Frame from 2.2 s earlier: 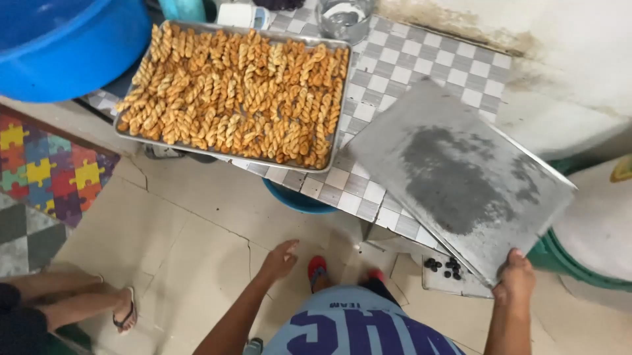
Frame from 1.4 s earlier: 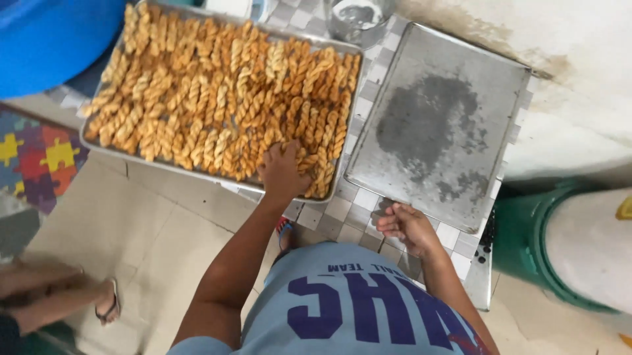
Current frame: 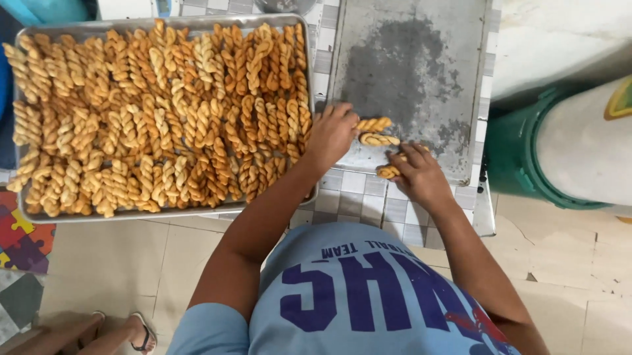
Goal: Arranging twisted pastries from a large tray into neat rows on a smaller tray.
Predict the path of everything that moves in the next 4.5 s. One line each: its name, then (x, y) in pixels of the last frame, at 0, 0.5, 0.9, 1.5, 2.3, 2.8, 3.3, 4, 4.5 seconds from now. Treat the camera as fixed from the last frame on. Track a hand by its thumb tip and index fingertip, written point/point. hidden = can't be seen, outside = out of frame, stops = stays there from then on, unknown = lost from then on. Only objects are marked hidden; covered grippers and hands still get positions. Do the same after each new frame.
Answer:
handful of twisted pastries: (376, 143) (373, 150) (371, 144) (436, 146) (428, 149) (437, 149) stops
handful of twisted pastries: hidden hidden hidden hidden hidden (274, 117) (272, 103) (299, 90) (436, 98)
left hand: (357, 132)/(354, 123) (369, 186)/(362, 150) (362, 163)/(363, 125) (369, 79)/(370, 38) (425, 120)/(435, 114) (316, 137)/(284, 113) (297, 135)/(281, 103) (300, 108)/(292, 93) (414, 126)/(442, 87)
right hand: (387, 178)/(389, 155) (383, 176)/(382, 155) (364, 173)/(372, 139) (418, 172)/(425, 132) (403, 169)/(431, 120) (405, 165)/(418, 123) (405, 166)/(417, 123) (456, 135)/(484, 96) (446, 115)/(450, 85)

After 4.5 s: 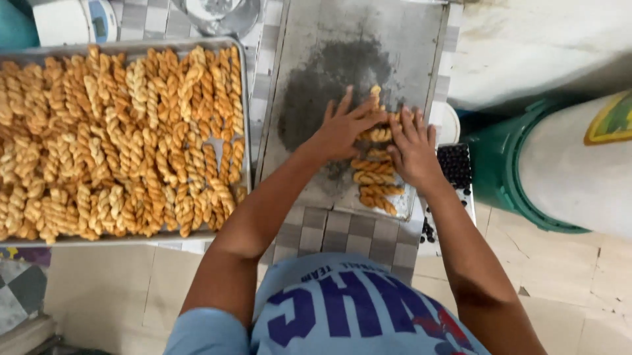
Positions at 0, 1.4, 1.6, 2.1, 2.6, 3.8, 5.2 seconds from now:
handful of twisted pastries: (375, 128) (382, 122) (376, 124) (376, 120) (383, 124) (395, 125) (395, 125)
left hand: (359, 154)/(383, 115) (374, 108)/(368, 86) (353, 98)/(353, 77) (363, 107)/(370, 94) (378, 126)/(376, 113) (391, 188)/(374, 141) (216, 98)/(181, 65)
right hand: (388, 145)/(391, 115) (403, 132)/(401, 123) (402, 128)/(399, 121) (372, 145)/(380, 111) (395, 115)/(395, 99) (409, 145)/(434, 119) (342, 197)/(352, 160)

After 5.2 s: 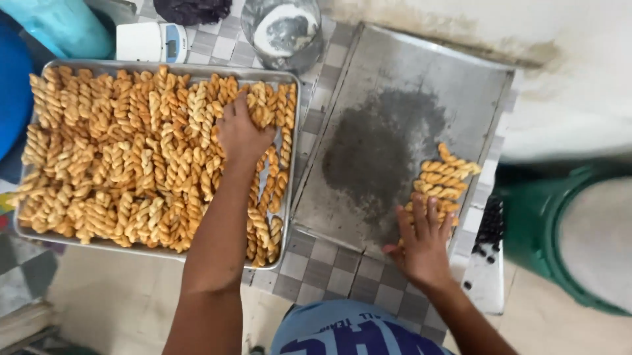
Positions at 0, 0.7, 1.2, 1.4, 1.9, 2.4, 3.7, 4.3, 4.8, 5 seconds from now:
handful of twisted pastries: (249, 120) (263, 197) (321, 236) (332, 248) (363, 254) (347, 223) (443, 135) (465, 134) (452, 129) (455, 128)
left hand: (268, 128)/(242, 94) (258, 192)/(264, 187) (312, 249)/(317, 223) (315, 259)/(311, 217) (365, 242)/(366, 230) (350, 205)/(347, 192) (395, 169)/(392, 155) (468, 118)/(472, 106) (444, 139)/(443, 132) (444, 142)/(442, 128)
right hand: (382, 246)/(397, 209) (311, 240)/(319, 196) (311, 259)/(303, 235) (333, 258)/(323, 227) (373, 244)/(360, 228) (331, 241)/(335, 209) (458, 128)/(448, 114) (470, 130)/(480, 95) (450, 145)/(463, 110) (448, 146)/(469, 106)

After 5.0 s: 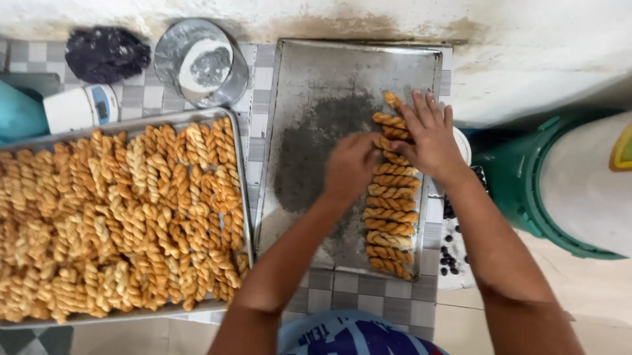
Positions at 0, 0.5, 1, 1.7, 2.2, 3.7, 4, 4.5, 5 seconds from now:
handful of twisted pastries: hidden (185, 157) (199, 145) (187, 148) (179, 137) (391, 90) (385, 94) (396, 91) (409, 66)
left hand: (381, 149)/(377, 134) (223, 154)/(180, 142) (222, 155)/(201, 138) (203, 169)/(180, 144) (194, 157)/(162, 116) (360, 105)/(363, 85) (349, 90)/(352, 69) (400, 85)/(401, 68) (416, 33)/(417, 21)
right hand: (391, 147)/(401, 105) (375, 147)/(382, 104) (291, 203)/(287, 154) (212, 135)/(207, 130) (273, 113)/(269, 112) (417, 112)/(417, 87) (420, 106)/(410, 90) (418, 97)/(412, 71) (416, 63)/(424, 36)

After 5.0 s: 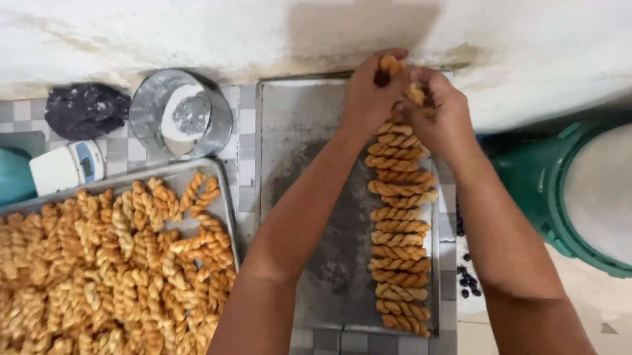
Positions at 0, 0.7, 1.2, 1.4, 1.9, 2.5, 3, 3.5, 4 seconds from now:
handful of twisted pastries: (400, 104) (392, 111) (396, 122) stops
left hand: (403, 71)/(404, 56) (378, 87)/(375, 80) (360, 112)/(356, 82) (373, 141)/(367, 109) (370, 207)/(352, 163) (387, 332)/(359, 281) (342, 346)/(305, 303) (220, 283)/(158, 252) (206, 300)/(171, 242)
right hand: (407, 102)/(413, 72) (399, 88)/(400, 76) (443, 118)/(441, 85) (421, 148)/(427, 107) (424, 202)/(433, 152) outside/(440, 286) (436, 348)/(449, 293) outside/(438, 318) (415, 346)/(460, 300)

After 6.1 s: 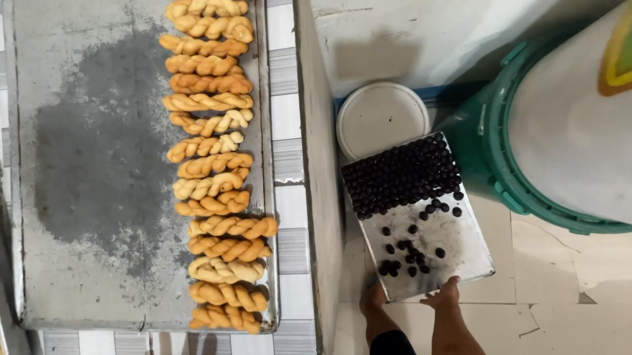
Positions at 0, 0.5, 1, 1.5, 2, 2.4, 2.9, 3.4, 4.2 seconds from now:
stained metal baking tray: (138, 148) (138, 148) (138, 148) (138, 148) (134, 161) (139, 238) (152, 245) (147, 251) (147, 251)
metal tray of dark round pastries: (417, 217) (407, 180) (394, 171) stops
right hand: (458, 276)/(444, 289) (440, 241)/(427, 250) (411, 224)/(406, 226) (372, 298)/(388, 272) (300, 274)/(318, 269) outside outside outside/(218, 349) outside/(195, 334)

